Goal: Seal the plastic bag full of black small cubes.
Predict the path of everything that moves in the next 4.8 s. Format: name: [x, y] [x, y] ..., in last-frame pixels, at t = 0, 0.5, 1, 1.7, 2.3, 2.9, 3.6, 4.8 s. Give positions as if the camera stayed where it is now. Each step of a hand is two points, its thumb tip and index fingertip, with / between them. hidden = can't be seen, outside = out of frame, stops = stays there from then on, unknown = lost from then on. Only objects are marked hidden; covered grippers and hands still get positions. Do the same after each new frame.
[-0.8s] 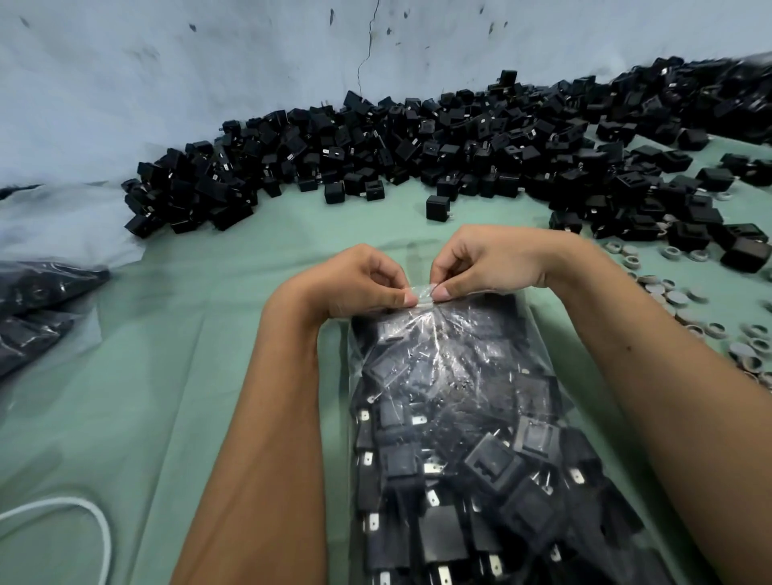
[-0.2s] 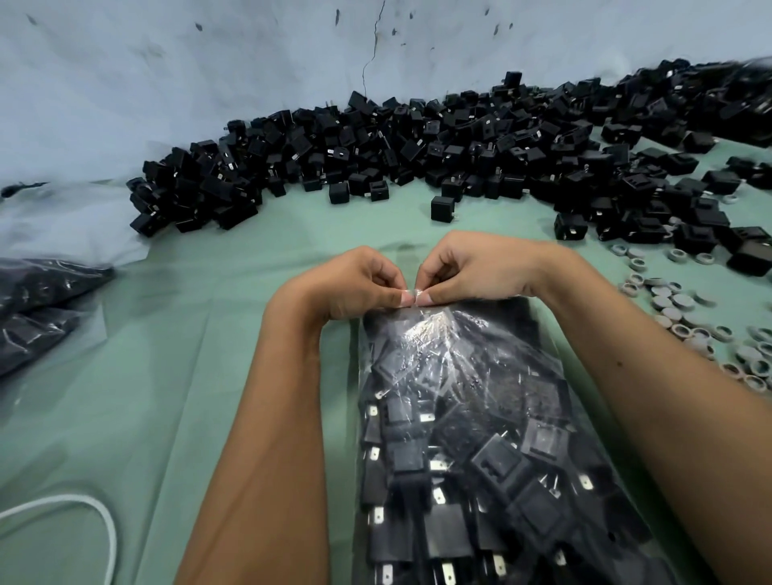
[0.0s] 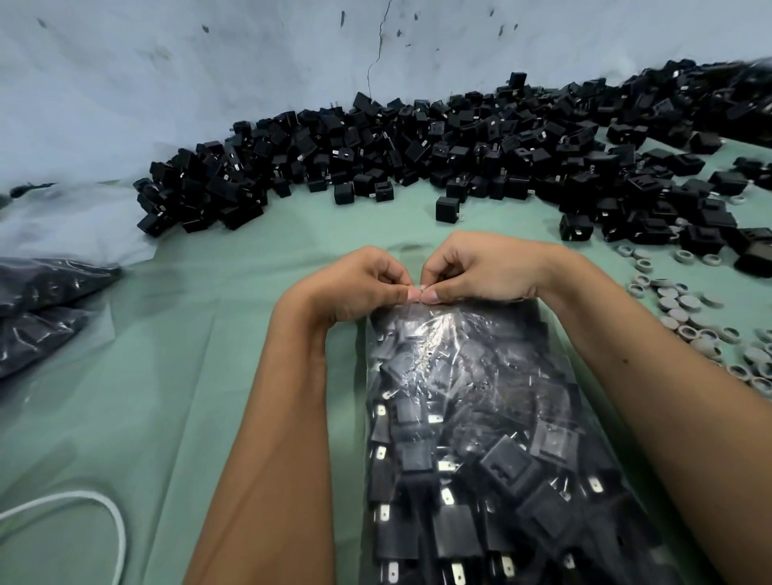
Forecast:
clear zip bag of black cubes: [489, 449] [491, 448] [494, 447] [492, 451] [486, 444] [472, 435] [463, 414] [463, 414]
left hand: [417, 297]/[406, 310] [408, 303]/[407, 306] [402, 296]/[396, 301] [382, 304]/[379, 306] [360, 304]/[362, 295] [343, 301]/[349, 295] [384, 253]/[379, 249] [524, 300]/[489, 268]
right hand: [417, 302]/[433, 308] [416, 299]/[424, 306] [411, 296]/[416, 303] [433, 294]/[441, 305] [462, 285]/[474, 300] [498, 283]/[509, 293] [500, 166]/[510, 202] [531, 355]/[544, 332]

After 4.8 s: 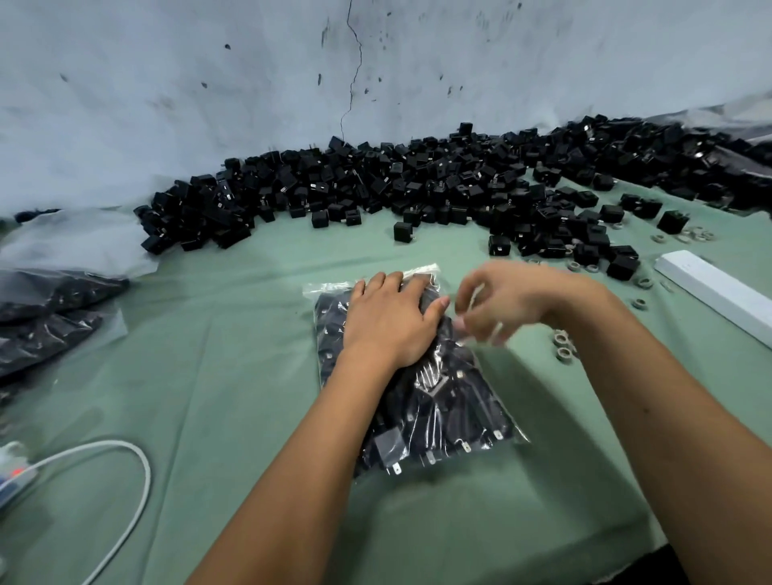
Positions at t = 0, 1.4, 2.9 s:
clear zip bag of black cubes: [410, 376] [409, 373] [12, 308]
left hand: [444, 293]/[425, 274] [321, 306]/[299, 323] [3, 244]/outside
right hand: [447, 330]/[460, 316] [428, 306]/[469, 325] [26, 276]/[10, 287]

